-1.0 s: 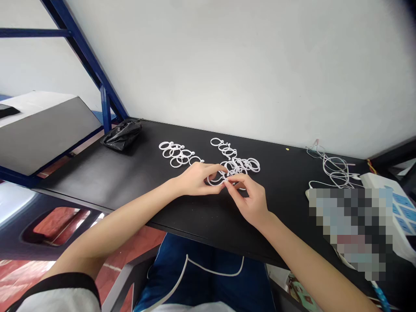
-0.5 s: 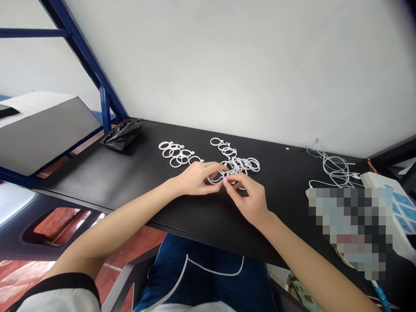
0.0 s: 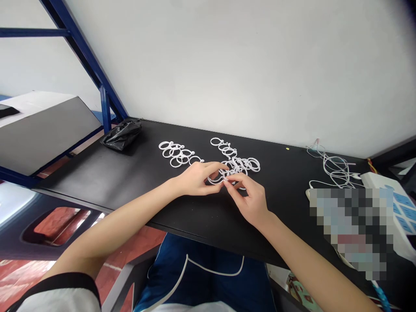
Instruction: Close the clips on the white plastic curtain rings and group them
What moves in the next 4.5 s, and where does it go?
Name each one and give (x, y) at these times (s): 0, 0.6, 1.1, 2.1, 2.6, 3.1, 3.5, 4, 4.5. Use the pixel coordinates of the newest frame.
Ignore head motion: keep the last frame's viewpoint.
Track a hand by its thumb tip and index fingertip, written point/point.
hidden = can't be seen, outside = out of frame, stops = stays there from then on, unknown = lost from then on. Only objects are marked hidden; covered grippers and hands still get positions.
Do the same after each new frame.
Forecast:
left hand: (220, 183)/(227, 172) (223, 185)/(226, 169) (228, 187)/(227, 176) (228, 185)/(221, 178) (228, 186)/(221, 185) (225, 194)/(219, 190) stops
right hand: (228, 183)/(225, 181) (229, 182)/(227, 180) (229, 182)/(227, 180) (228, 181)/(223, 178) (227, 185)/(230, 197) (224, 188)/(230, 202) stops

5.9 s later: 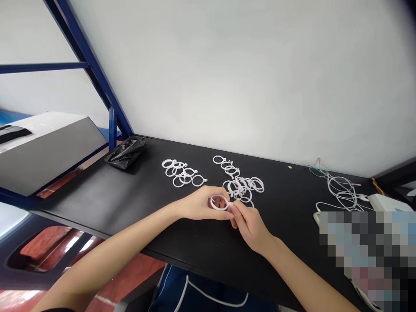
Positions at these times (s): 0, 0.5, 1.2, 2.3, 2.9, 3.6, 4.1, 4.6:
white plastic curtain ring: (219, 202) (219, 202) (218, 195) (216, 192) (220, 193) (220, 195) (215, 199) (225, 193)
left hand: (232, 220)/(227, 207) (231, 208)/(227, 208) (201, 176)/(195, 170) (218, 199)/(212, 195) (222, 201)/(214, 194) (223, 206)/(212, 195) (226, 201)/(216, 190) (230, 208)/(231, 186)
right hand: (231, 208)/(233, 223) (232, 206)/(233, 220) (229, 206)/(230, 217) (243, 196)/(238, 196) (234, 200)/(231, 196) (233, 203)/(231, 198) (229, 204)/(224, 202) (236, 202)/(236, 198)

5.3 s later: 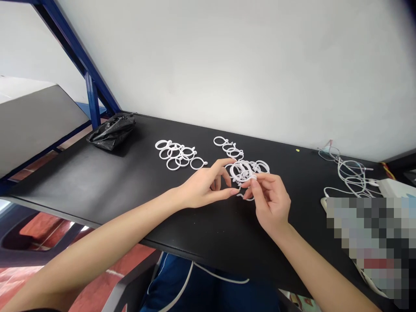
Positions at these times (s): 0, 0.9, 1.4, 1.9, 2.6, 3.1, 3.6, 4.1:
white plastic curtain ring: (240, 172) (230, 184) (226, 184) (221, 184) (221, 184) (222, 183) (226, 182) (225, 180)
left hand: (235, 194)/(236, 162) (237, 198)/(239, 174) (241, 201)/(239, 180) (239, 198)/(230, 187) (238, 195)/(230, 188) (238, 197)/(231, 185) (237, 199)/(237, 174) (236, 194)/(232, 175)
right hand: (252, 183)/(252, 179) (240, 191)/(243, 189) (238, 193)/(240, 190) (237, 200)/(237, 188) (240, 194)/(237, 190) (239, 193)/(235, 190) (241, 190)/(239, 187) (243, 189)/(240, 185)

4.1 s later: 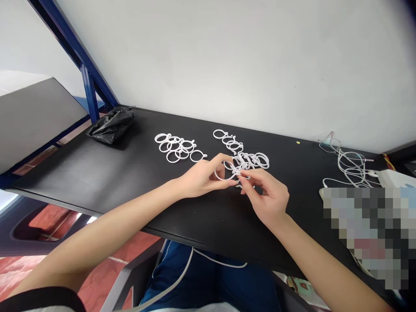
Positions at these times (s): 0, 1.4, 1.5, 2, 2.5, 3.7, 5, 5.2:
white plastic curtain ring: (224, 171) (222, 176) (222, 176) (222, 177) (223, 177) (222, 175) (189, 144) (188, 144)
left hand: (236, 184)/(232, 166) (233, 185)/(226, 172) (233, 185)/(226, 172) (233, 186)/(227, 174) (234, 186)/(227, 174) (229, 181)/(229, 173) (203, 152)/(200, 150) (205, 152)/(202, 151)
right hand: (242, 179)/(240, 175) (242, 184)/(237, 180) (242, 185)/(237, 180) (242, 185)/(237, 182) (242, 185)/(236, 182) (240, 182)/(235, 182) (238, 181)/(234, 182) (246, 172)/(242, 169)

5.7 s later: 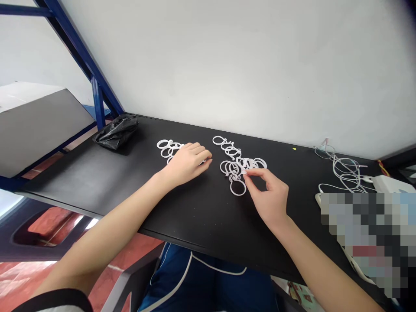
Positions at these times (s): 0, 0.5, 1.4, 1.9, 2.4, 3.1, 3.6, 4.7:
white plastic curtain ring: (238, 187) (238, 187) (236, 187) (234, 187) (228, 187) (223, 185) (219, 180) (216, 181)
left hand: (212, 161)/(210, 162) (228, 186)/(231, 172) (229, 189)/(229, 179) (229, 194)/(229, 180) (233, 201)/(232, 179) (229, 193)/(231, 181) (223, 188)/(224, 177) (220, 186)/(220, 181)
right hand: (247, 175)/(246, 174) (234, 186)/(236, 190) (236, 186)/(238, 188) (236, 187)/(239, 188) (233, 191)/(234, 191) (234, 187)/(233, 186) (231, 190)/(230, 190) (232, 188)/(228, 179)

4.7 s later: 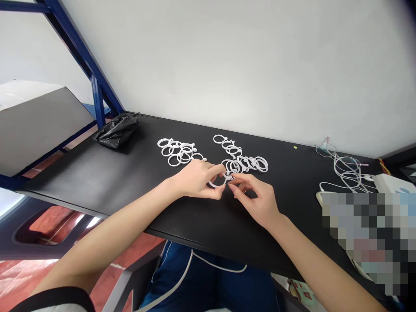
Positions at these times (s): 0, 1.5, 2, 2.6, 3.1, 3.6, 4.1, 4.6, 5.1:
white plastic curtain ring: (217, 179) (221, 182) (220, 182) (220, 182) (220, 182) (215, 172) (192, 149) hidden hidden
white plastic curtain ring: hidden hidden hidden hidden hidden hidden hidden (257, 169) (282, 88)
left hand: (221, 185)/(221, 179) (230, 190)/(226, 182) (231, 189)/(226, 181) (231, 190)/(226, 179) (232, 193)/(226, 179) (228, 179)/(223, 169) (201, 148)/(201, 150) (201, 149)/(197, 150) (287, 98)/(294, 86)
right hand: (233, 187)/(230, 178) (235, 186)/(231, 191) (234, 186)/(231, 189) (234, 186)/(231, 188) (235, 187)/(231, 188) (231, 187)/(231, 181) (236, 190)/(228, 187) (258, 178)/(251, 169) (322, 59)/(313, 72)

